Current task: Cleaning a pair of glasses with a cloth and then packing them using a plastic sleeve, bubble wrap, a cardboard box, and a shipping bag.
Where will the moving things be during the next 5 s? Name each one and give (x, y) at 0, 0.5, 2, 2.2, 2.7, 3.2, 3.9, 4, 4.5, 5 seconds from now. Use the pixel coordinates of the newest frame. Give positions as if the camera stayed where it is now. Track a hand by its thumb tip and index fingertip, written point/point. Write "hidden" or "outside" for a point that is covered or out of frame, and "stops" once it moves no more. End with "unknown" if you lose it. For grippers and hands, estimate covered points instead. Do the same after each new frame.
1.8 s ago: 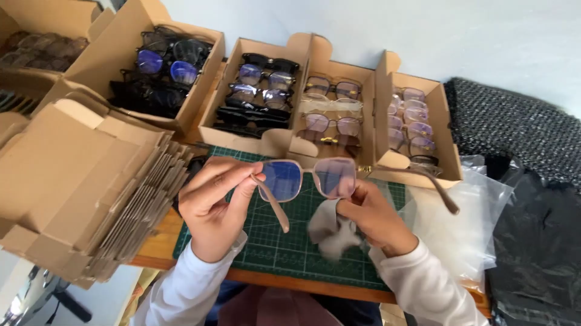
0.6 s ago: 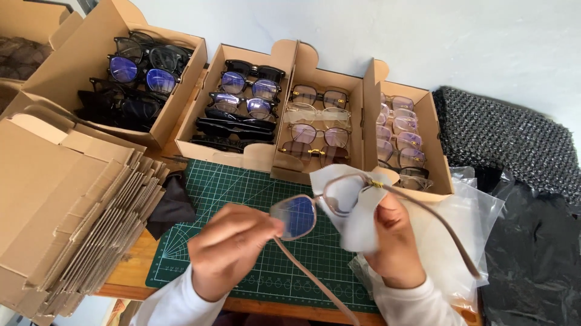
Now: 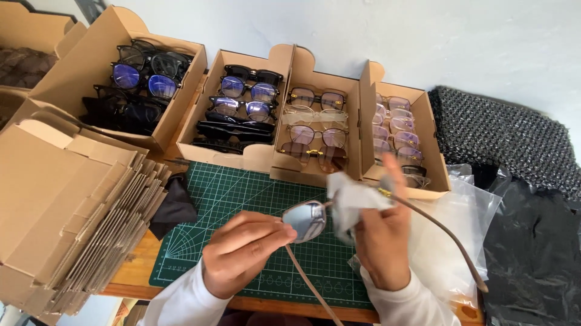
left hand: (292, 239)/(293, 232) (294, 239)/(290, 231) (279, 238)/(268, 227) (288, 238)/(280, 232) (284, 236)/(281, 233) (286, 236)/(285, 230) (291, 238)/(288, 232) (293, 240)/(291, 233) (293, 241)/(291, 232) (288, 236)/(291, 229)
right hand: (354, 199)/(386, 158) (352, 196)/(386, 154) (356, 210)/(400, 155) (342, 213)/(379, 154) (346, 208)/(372, 154) (352, 203)/(386, 158) (363, 199)/(389, 159) (364, 203)/(394, 161) (350, 203)/(377, 161) (340, 211)/(376, 160)

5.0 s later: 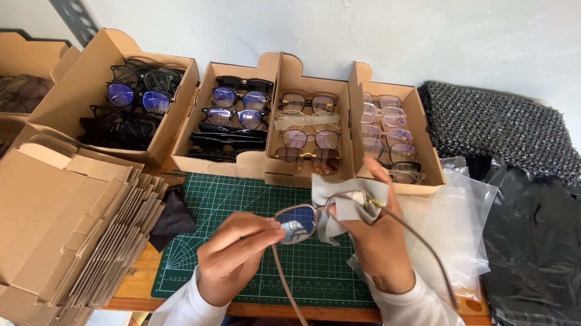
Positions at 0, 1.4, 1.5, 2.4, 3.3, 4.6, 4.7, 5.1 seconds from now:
pinkish-brown framed glasses: (320, 211) (324, 212) (325, 210) (327, 212) (315, 212) (332, 204) stops
light grey cleaning cloth: (347, 205) (350, 205) (367, 196) (363, 200) (343, 207) (325, 220) (318, 227) (317, 217)
left hand: (280, 239)/(282, 232) (284, 245)/(283, 238) (284, 246)/(285, 238) (288, 248)/(286, 239) (277, 239)/(274, 231) (298, 260)/(305, 249) (301, 261)/(306, 249) (302, 253)/(303, 244)
right hand: (331, 211)/(365, 159) (336, 215)/(372, 157) (361, 195)/(395, 153) (356, 205)/(389, 158) (332, 218)/(360, 159) (319, 222)/(362, 173) (303, 228)/(354, 171) (305, 226)/(341, 168)

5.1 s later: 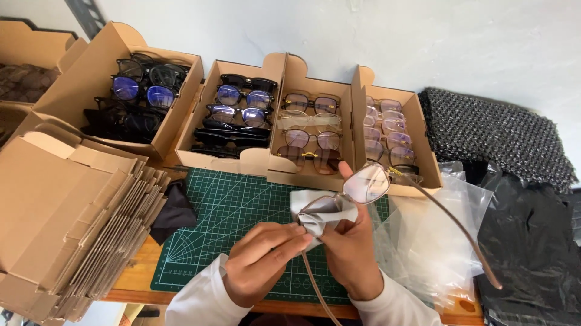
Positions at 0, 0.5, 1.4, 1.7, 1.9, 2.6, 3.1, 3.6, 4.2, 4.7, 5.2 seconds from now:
pinkish-brown framed glasses: (340, 198) (343, 202) (340, 204) (330, 199) (337, 202) (337, 202) (329, 198) (325, 198) (328, 213) (316, 210) (324, 217)
light grey cleaning cloth: (320, 213) (327, 217) (321, 223) (312, 225) (321, 223) (323, 218) (322, 229) (396, 193) (388, 201) (369, 204) (416, 213)
left hand: (305, 247)/(308, 237) (310, 252)/(313, 241) (298, 254)/(306, 245) (293, 249)/(296, 239) (297, 256)/(307, 246) (301, 254)/(306, 244) (290, 248)/(296, 234) (285, 242)/(285, 233) (287, 245)/(289, 232) (278, 244)/(276, 234) (283, 238)/(288, 229)
right hand: (309, 221)/(345, 166) (328, 206)/(357, 186) (319, 218)/(351, 166) (302, 228)/(337, 162) (320, 218)/(352, 165) (319, 211)/(367, 159) (309, 224)/(343, 163) (389, 201)/(470, 165) (373, 194)/(449, 162) (356, 201)/(424, 156) (443, 196)/(511, 210)

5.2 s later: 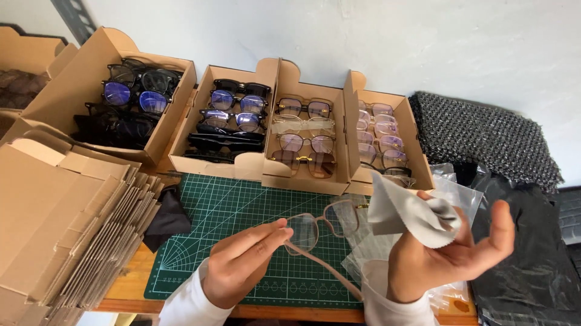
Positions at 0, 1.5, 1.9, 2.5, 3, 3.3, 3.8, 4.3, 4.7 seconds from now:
pinkish-brown framed glasses: (320, 220) (320, 216) (314, 217) (300, 199) (299, 203) (303, 207) (300, 207) (295, 208) (286, 236)
light grey cleaning cloth: (410, 214) (310, 269) (326, 276) (318, 274) (327, 277) (360, 291) (330, 280) (329, 281) (358, 295)
left hand: (280, 242)/(286, 232) (287, 256)/(286, 239) (282, 251)/(290, 242) (286, 263)/(288, 254) (286, 263)/(290, 254) (287, 267)/(291, 258) (285, 263)/(287, 256) (280, 264)/(284, 259) (257, 271)/(241, 200)
right hand: (436, 197)/(500, 209) (296, 260)/(300, 244) (339, 267)/(322, 239) (321, 279)/(313, 257) (335, 289)/(347, 276) (337, 271)/(346, 254) (326, 280)/(335, 267) (334, 275)/(315, 255) (316, 291)/(335, 287)

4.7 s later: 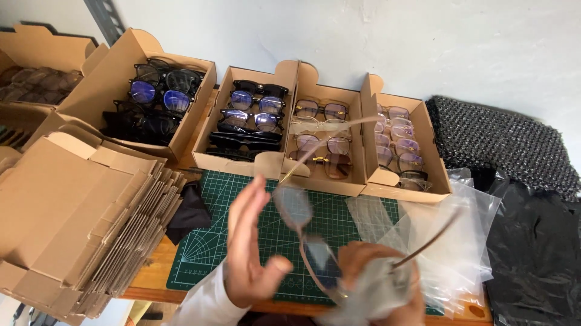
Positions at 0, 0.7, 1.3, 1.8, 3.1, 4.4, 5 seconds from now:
pinkish-brown framed glasses: (303, 234) (335, 236) (336, 233) (334, 227) (329, 233) (344, 236) (346, 234)
light grey cleaning cloth: (374, 294) (390, 241) (368, 239) (358, 240) (365, 220) (373, 236) (362, 240)
left hand: (284, 263)/(268, 195) (278, 234)/(280, 201) (281, 240)/(278, 219) (280, 238)/(279, 216) (289, 268)/(283, 260) (299, 258)/(294, 241) (298, 255)/(292, 237)
right hand: (332, 288)/(351, 285) (394, 213)/(390, 210) (362, 233)/(359, 212) (351, 230)/(354, 214) (359, 217)/(406, 221) (393, 222)/(371, 220) (365, 235)/(372, 229)

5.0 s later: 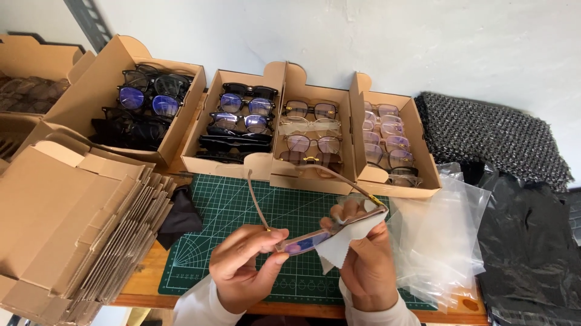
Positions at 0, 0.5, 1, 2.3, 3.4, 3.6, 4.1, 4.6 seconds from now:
left hand: (287, 253)/(280, 235) (287, 254)/(280, 236) (285, 252)/(279, 234) (273, 243)/(269, 226) (272, 249)/(267, 233) (275, 251)/(269, 233) stops
right hand: (353, 230)/(360, 224) (366, 229)/(366, 226) (374, 218)/(359, 222) (358, 230)/(358, 209) (360, 236)/(357, 215) (357, 237)/(355, 218) (373, 228)/(366, 216) (357, 235)/(363, 218)

